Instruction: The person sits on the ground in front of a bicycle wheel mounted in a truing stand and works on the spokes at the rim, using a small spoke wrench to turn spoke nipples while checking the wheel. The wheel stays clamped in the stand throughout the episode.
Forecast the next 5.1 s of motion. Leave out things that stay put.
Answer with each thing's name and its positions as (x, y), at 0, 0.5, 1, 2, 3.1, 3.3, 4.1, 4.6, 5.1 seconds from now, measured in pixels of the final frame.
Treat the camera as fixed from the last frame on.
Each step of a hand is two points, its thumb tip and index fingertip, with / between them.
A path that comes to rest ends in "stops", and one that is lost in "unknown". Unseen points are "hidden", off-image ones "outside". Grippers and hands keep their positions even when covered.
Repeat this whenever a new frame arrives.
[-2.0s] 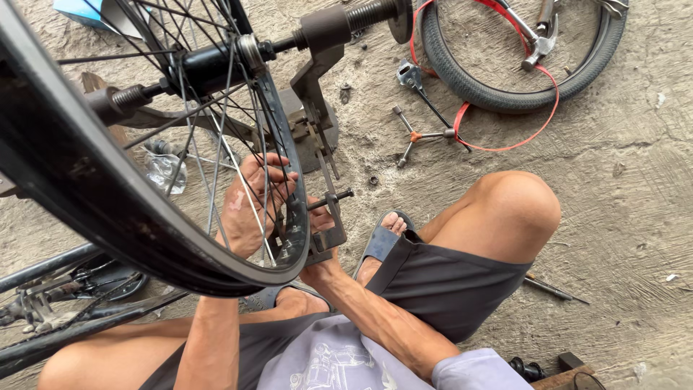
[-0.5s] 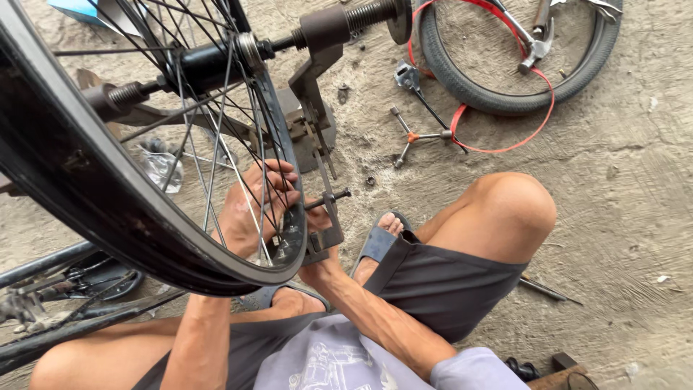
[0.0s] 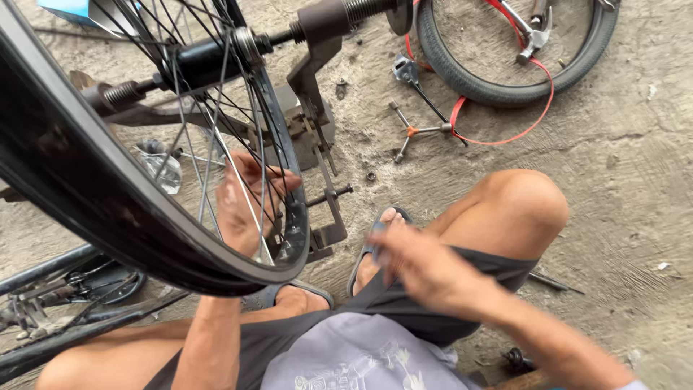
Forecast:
small round metal spoke wrench: hidden (298, 189) (294, 192) (286, 188) (293, 191) (293, 193) (291, 193) (289, 190) (290, 172)
left hand: (255, 170)/(269, 174) (288, 156)/(284, 168) (288, 159)/(266, 156) (279, 158)/(285, 161) (275, 183)/(265, 189) (279, 198)/(272, 203) (283, 193)/(281, 196) (296, 197)/(277, 176) (279, 203)/(282, 184)
right hand: (375, 250)/(365, 242) (310, 189)/(296, 173) (309, 193)/(296, 178) (302, 183)/(290, 173) (303, 194)/(295, 181) (308, 181)/(304, 176) (305, 192)/(307, 185) (299, 191)/(289, 186) (299, 169)/(287, 163)

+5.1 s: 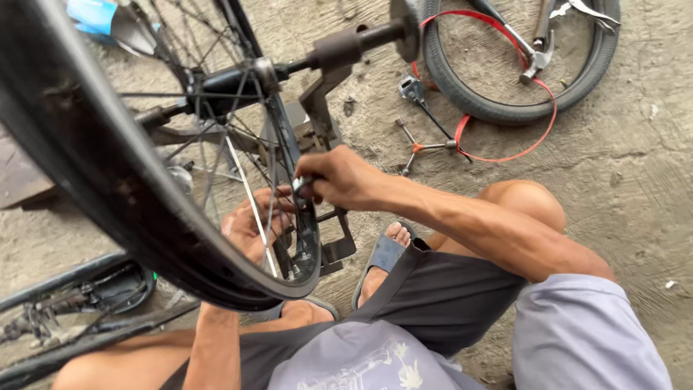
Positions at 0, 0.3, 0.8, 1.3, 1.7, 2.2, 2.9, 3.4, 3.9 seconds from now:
small round metal spoke wrench: (300, 187) (321, 162) (320, 178) (303, 210) stops
left hand: (288, 217)/(292, 199) (283, 199)/(293, 195) (294, 199)/(290, 183) (287, 196)/(294, 197) (290, 200)/(293, 190) (289, 193)/(291, 190) (298, 211)/(286, 207) (303, 209)/(284, 207) (302, 210)/(280, 206)
right hand: (308, 184)/(297, 179) (331, 166)/(318, 149) (329, 184)/(319, 167) (313, 213)/(311, 191) (318, 201)/(301, 192) (313, 202)/(299, 195) (317, 216)/(318, 197) (315, 213)/(317, 197) (315, 219)/(312, 201)

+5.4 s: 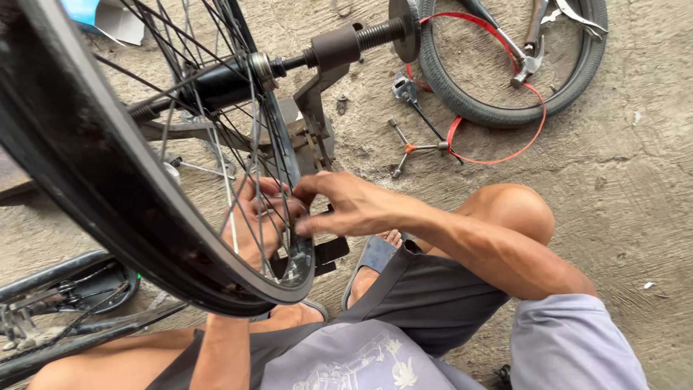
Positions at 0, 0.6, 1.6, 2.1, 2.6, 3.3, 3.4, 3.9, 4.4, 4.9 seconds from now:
small round metal spoke wrench: (297, 208) (298, 199) (312, 175) (317, 166) (319, 163) (317, 164) (316, 164) (316, 168) (311, 177) (300, 212)
left hand: (295, 199)/(276, 187) (282, 185)/(278, 191) (257, 224)/(256, 226) (275, 220)/(282, 215) (246, 199)/(242, 192) (237, 257)/(247, 236) (188, 278)/(186, 267) (277, 188)/(277, 170) (274, 191)/(278, 192) (280, 202)/(284, 193)
right hand: (309, 221)/(301, 197) (312, 201)/(308, 190) (321, 178)/(321, 164) (324, 169)/(325, 156) (325, 167)/(328, 153) (326, 169)/(326, 156) (326, 168)/(325, 155) (325, 171)/(326, 159) (319, 180)/(321, 167) (311, 217)/(305, 202)

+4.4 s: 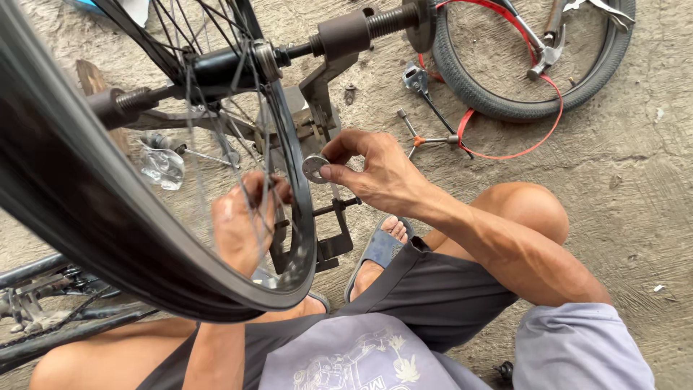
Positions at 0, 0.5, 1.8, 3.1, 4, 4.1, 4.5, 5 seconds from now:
small round metal spoke wrench: (316, 169) (304, 205) (291, 196) (296, 199) stops
left hand: (277, 182)/(282, 183) (284, 193)/(289, 184) (298, 202)/(287, 180) (290, 192)/(280, 203) (263, 183)/(281, 189) (271, 185)/(283, 187) (281, 191)/(290, 190) (292, 198)/(292, 185)
right hand: (324, 173)/(327, 158) (315, 210)/(310, 195) (308, 210)/(283, 185) (305, 205)/(300, 190) (314, 206)/(307, 188) (315, 207)/(308, 188) (308, 207)/(311, 189) (312, 195)/(306, 185)

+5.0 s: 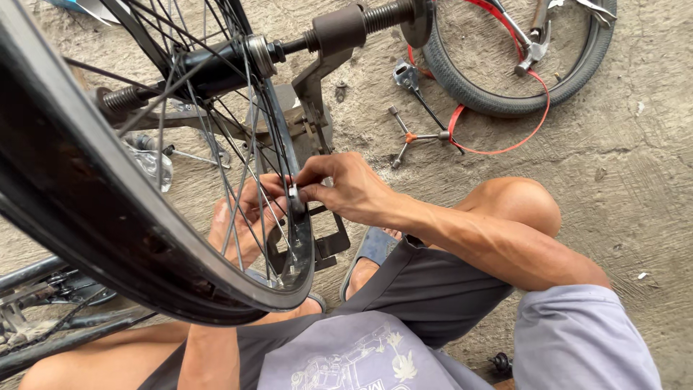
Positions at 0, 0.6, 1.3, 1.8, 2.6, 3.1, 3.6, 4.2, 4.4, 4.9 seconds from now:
small round metal spoke wrench: (295, 197) (293, 199) (298, 197) (294, 200) (315, 165) (293, 204) (289, 195) (293, 195) (295, 201) (291, 208)
left hand: (286, 197)/(286, 184) (275, 194)/(285, 184) (295, 195)/(285, 188) (282, 196)/(279, 197) (270, 207)/(276, 209) (277, 195)/(276, 190) (305, 201)/(286, 189) (309, 201)/(285, 195) (275, 171)/(279, 178) (271, 190)/(277, 190)
right hand: (306, 194)/(300, 183) (307, 203)/(299, 186) (310, 206)/(303, 184) (306, 207)/(299, 189) (324, 173)/(321, 160) (303, 215)/(298, 191) (311, 212)/(295, 187) (319, 210)/(303, 187) (303, 215)/(300, 193) (303, 217)/(296, 196)

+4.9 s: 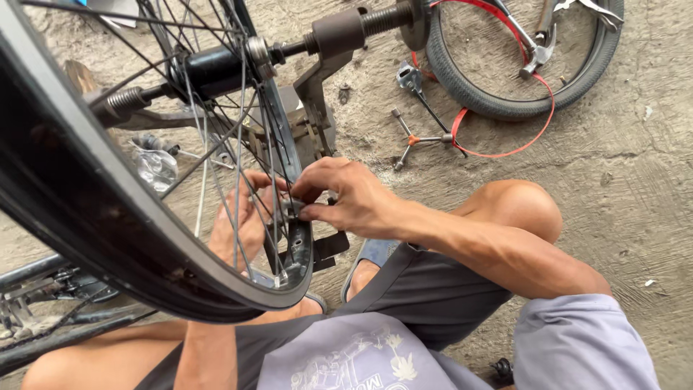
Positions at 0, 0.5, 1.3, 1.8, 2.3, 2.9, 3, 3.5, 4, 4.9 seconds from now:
left hand: (273, 190)/(279, 190) (279, 202)/(282, 191) (287, 206)/(272, 192) (286, 207)/(275, 200) (281, 203)/(279, 190) (283, 203)/(280, 192) (287, 208)/(272, 199) (274, 197)/(275, 199) (286, 202)/(272, 183) (282, 207)/(275, 176)
right hand: (304, 218)/(297, 196) (300, 206)/(298, 191) (308, 211)/(293, 187) (312, 208)/(295, 191) (306, 208)/(297, 192) (307, 205)/(293, 190) (307, 205)/(292, 188) (302, 206)/(293, 188) (302, 203)/(291, 194) (303, 188)/(298, 188)

